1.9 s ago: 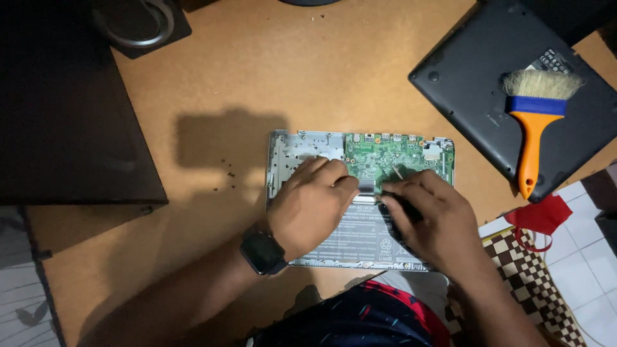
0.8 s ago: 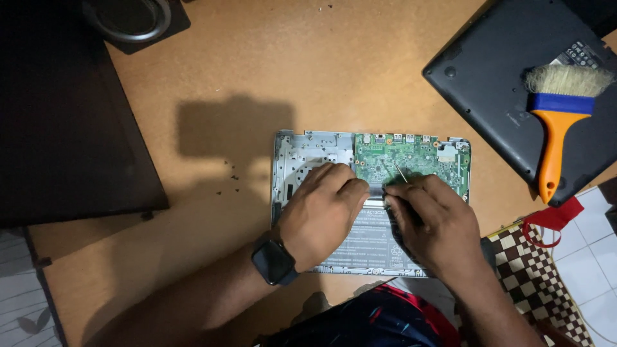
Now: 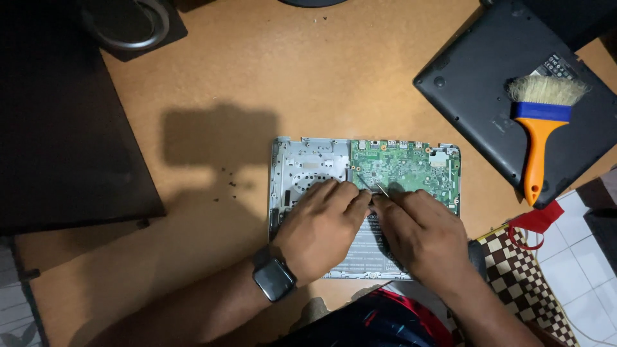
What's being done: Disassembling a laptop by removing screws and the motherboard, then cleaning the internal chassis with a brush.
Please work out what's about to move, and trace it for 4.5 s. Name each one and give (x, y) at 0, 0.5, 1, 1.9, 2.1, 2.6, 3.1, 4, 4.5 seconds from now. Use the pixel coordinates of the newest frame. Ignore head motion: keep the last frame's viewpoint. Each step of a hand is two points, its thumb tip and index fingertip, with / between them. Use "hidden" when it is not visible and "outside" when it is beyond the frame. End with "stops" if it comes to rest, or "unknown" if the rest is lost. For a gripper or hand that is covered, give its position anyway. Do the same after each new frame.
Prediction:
small red screwdriver: (388, 196) (417, 213) (481, 198) (475, 200) (475, 200) (503, 189) (506, 185) (503, 184) (504, 202)
left hand: (359, 207)/(367, 192) (358, 216)/(366, 213) (360, 203)/(360, 158) (361, 197)/(362, 164) (363, 199)/(362, 163) (360, 198)/(367, 152) (364, 196)/(381, 133) (365, 181)/(366, 126) (358, 196)/(379, 130)
right hand: (379, 207)/(380, 202) (423, 221)/(431, 207) (456, 215)/(460, 197) (456, 217)/(461, 194) (459, 219)/(461, 196) (497, 202)/(491, 181) (502, 188)/(509, 181) (499, 187)/(508, 178) (496, 200)/(507, 196)

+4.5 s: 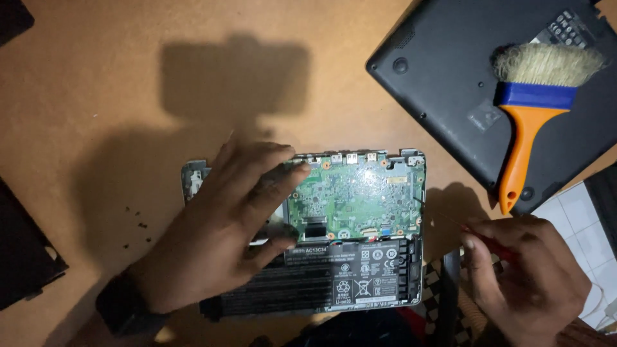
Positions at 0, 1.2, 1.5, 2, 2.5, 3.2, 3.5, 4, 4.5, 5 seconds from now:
green laptop motherboard: (356, 198) (356, 198) (356, 198) (357, 200) (363, 204) (365, 215) (365, 207) (377, 197) (301, 193) (225, 108)
small red screwdriver: (474, 234) (476, 261) (477, 262) (481, 262) (484, 258) (478, 257) (457, 228) (516, 238) hidden hidden
left hand: (296, 238)/(304, 169) (286, 234)/(301, 181) (288, 234)/(298, 179) (288, 237)/(299, 182) (287, 240)/(298, 185) (272, 236)/(312, 197) (268, 242)/(300, 212) (258, 260)/(259, 210) (125, 297)/(180, 255) (102, 182)/(103, 205)
right hand: (466, 231)/(479, 227) (463, 256)/(476, 255) (472, 254)/(476, 254) (474, 255)/(480, 254) (479, 252)/(486, 254) (515, 243)/(501, 241) (425, 223)/(435, 237) (475, 222)/(477, 244) (540, 205)/(508, 170) (513, 249)/(531, 217)

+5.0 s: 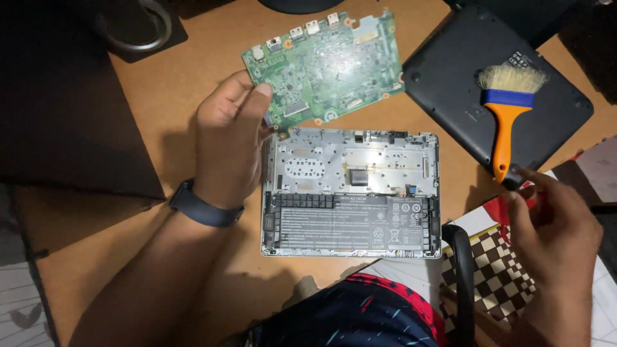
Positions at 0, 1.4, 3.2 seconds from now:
green laptop motherboard: (325, 69) (316, 72) (302, 69)
left hand: (266, 88)/(265, 100) (267, 91)/(268, 95) (248, 80)/(249, 86)
right hand: (511, 196)/(520, 172) (362, 210)/(354, 193) (491, 209)/(485, 191)

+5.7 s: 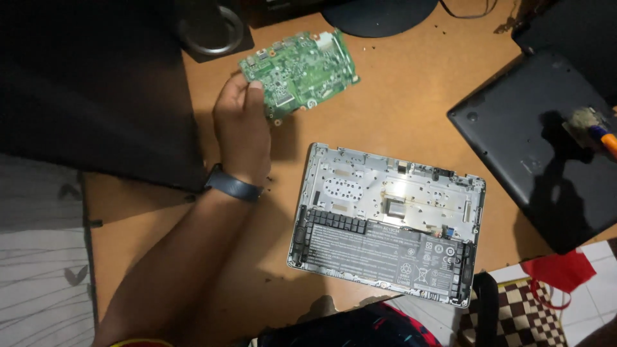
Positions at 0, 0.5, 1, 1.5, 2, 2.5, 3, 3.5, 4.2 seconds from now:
green laptop motherboard: (299, 73) (307, 52) (415, 106) (407, 100) (402, 93) (396, 99) (401, 91) (388, 83) (441, 127)
orange and blue paintbrush: hidden hidden (528, 157) (412, 137) (397, 158) (485, 103) (373, 177) (503, 125) (500, 138)
left hand: (256, 81)/(259, 72) (275, 89)/(274, 65) (361, 142)/(367, 148) (356, 143)/(334, 152) (344, 141)/(348, 151) (355, 136)/(334, 156) (339, 141)/(330, 156) (336, 127)/(318, 149) (366, 141)/(376, 100)

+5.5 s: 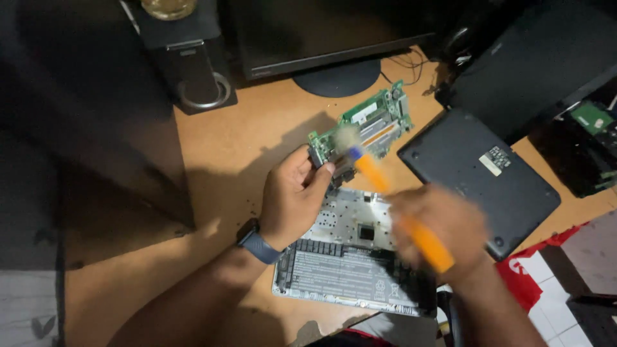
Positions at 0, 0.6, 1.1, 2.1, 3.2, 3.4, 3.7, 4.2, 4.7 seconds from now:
green laptop motherboard: (363, 133) (365, 131) (364, 139) (362, 140) (244, 133) (245, 140) stops
orange and blue paintbrush: (368, 168) (348, 186) (445, 135) (421, 160) (496, 246) (491, 249) (504, 264) (485, 221) (326, 165)
left hand: (329, 164)/(331, 170) (333, 169)/(336, 163) (333, 166)/(337, 164) (325, 159)/(333, 143) (230, 148)/(229, 144) (234, 157)/(225, 153) (230, 162)/(210, 155) (336, 269)/(336, 258) (323, 281)/(333, 251)
right hand: (401, 205)/(395, 196) (405, 223)/(397, 221) (457, 182)/(451, 184) (451, 219)/(441, 209) (542, 273)/(526, 259) (541, 284)/(525, 262) (555, 284)/(538, 274) (531, 246)/(515, 237) (342, 162)/(335, 158)

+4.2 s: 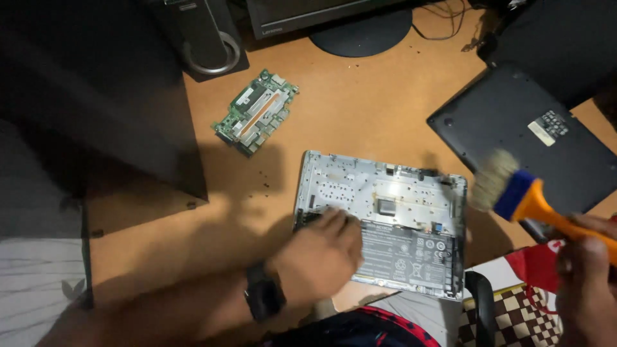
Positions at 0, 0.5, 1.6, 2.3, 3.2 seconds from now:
orange and blue paintbrush: (531, 202) (345, 137) (329, 141) (331, 171) (403, 123)
left hand: (354, 250)/(354, 238) (339, 261)/(351, 231) stops
right hand: (590, 234)/(569, 223) (363, 134)/(356, 129) (339, 138)/(338, 140) (351, 148)/(344, 150) (413, 105)/(420, 108)

